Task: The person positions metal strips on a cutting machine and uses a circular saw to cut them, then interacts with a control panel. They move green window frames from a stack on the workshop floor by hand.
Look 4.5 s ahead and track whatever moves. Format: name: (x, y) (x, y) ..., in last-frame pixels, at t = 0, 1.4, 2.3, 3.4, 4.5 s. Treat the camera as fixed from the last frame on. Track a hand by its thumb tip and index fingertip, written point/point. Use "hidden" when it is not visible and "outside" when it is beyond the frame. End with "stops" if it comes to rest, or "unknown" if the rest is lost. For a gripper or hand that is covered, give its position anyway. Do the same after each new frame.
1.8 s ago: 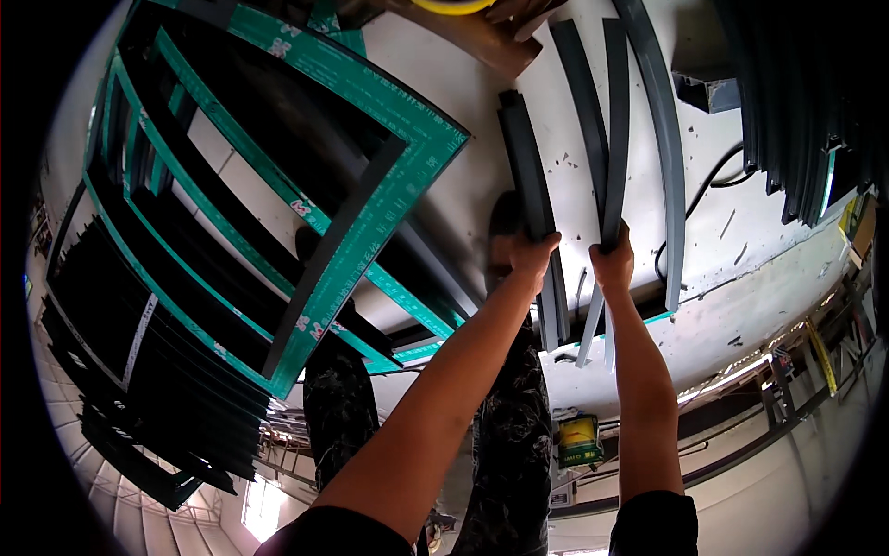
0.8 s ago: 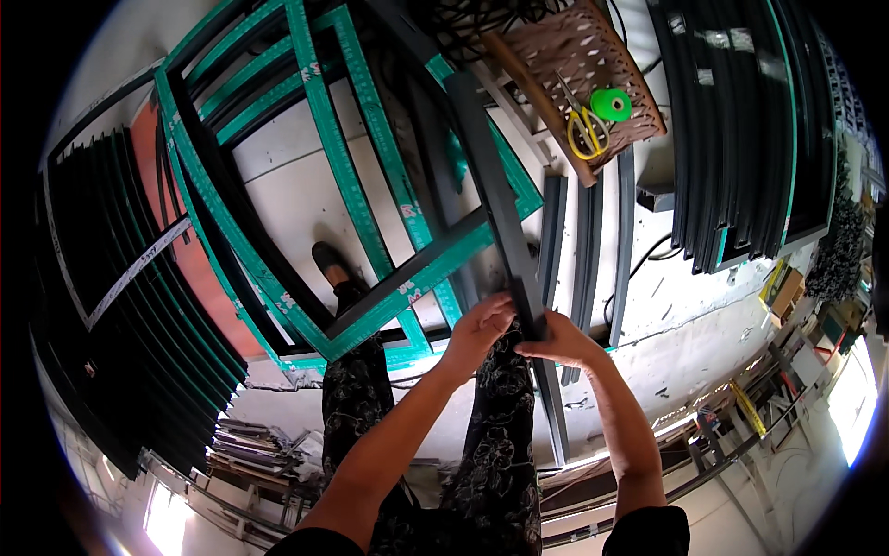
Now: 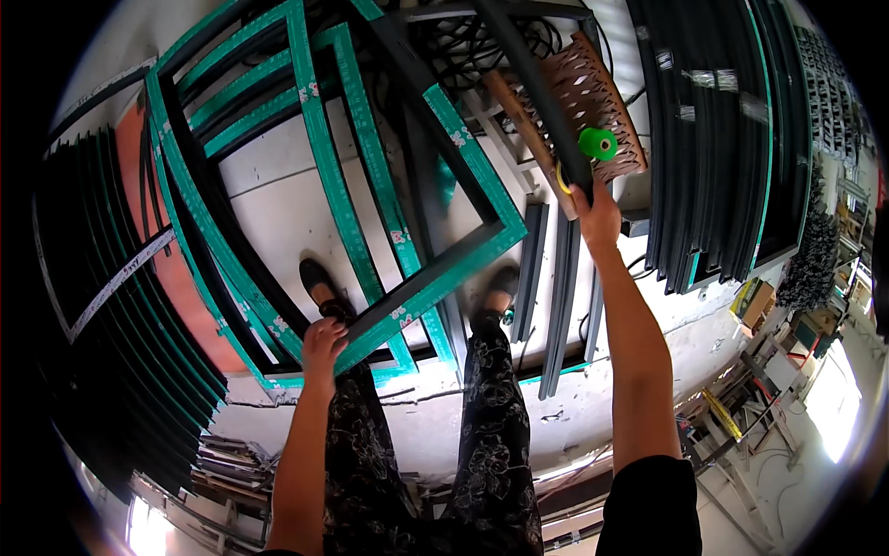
green window frame: (215, 239) (223, 220) (225, 231) (221, 249) (227, 254)
long black strip: (567, 146) (529, 104) stops
black strip: hidden (215, 182) (231, 193) (236, 236) (244, 250)
left hand: (326, 328)/(332, 321) (249, 294)/(245, 290) (279, 322)/(282, 319) (268, 317)/(273, 317) (312, 312)/(262, 323)
right hand: (574, 187)/(590, 186) (274, 269)/(277, 250) (282, 268)/(285, 249) (263, 281)/(272, 267) (269, 290)/(280, 290)

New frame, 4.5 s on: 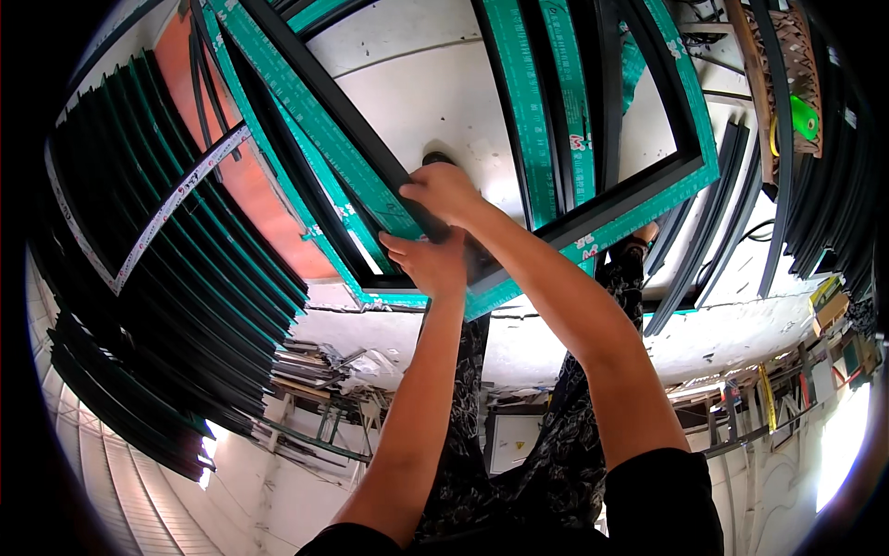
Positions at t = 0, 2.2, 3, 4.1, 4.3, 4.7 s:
green window frame: (333, 146) (328, 65) outside hidden hidden hidden
black strip: (364, 139) (328, 30) outside hidden hidden hidden
left hand: (460, 222)/(386, 235) (478, 256)/(462, 227) unknown
right hand: (401, 192)/(414, 192) (369, 157)/(395, 75) (668, 319)/(681, 176) unknown

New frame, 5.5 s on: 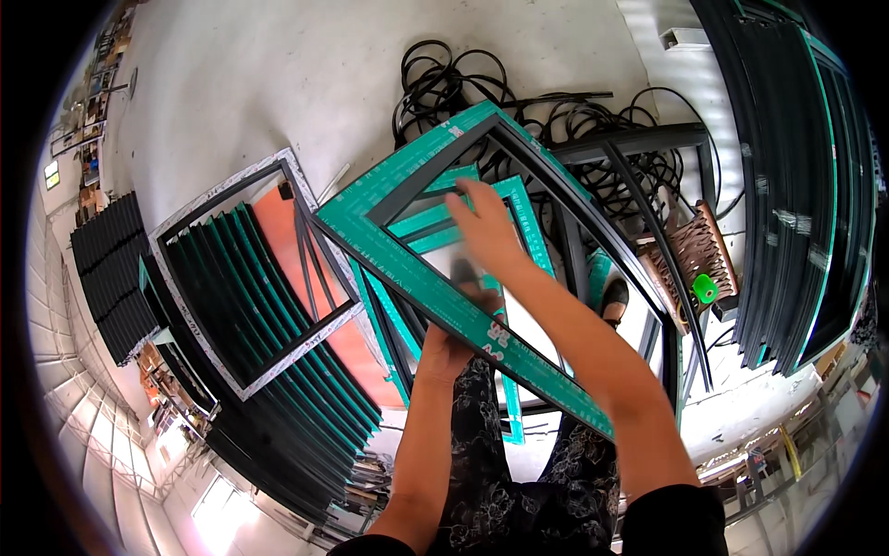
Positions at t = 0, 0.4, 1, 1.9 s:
left hand: (446, 314)/(473, 289) (434, 321)/(475, 283) (432, 331)/(474, 300) (395, 310)/(417, 270)
right hand: (447, 201)/(460, 181) (503, 387)/(531, 338) (507, 385)/(530, 339) (499, 388)/(529, 340)

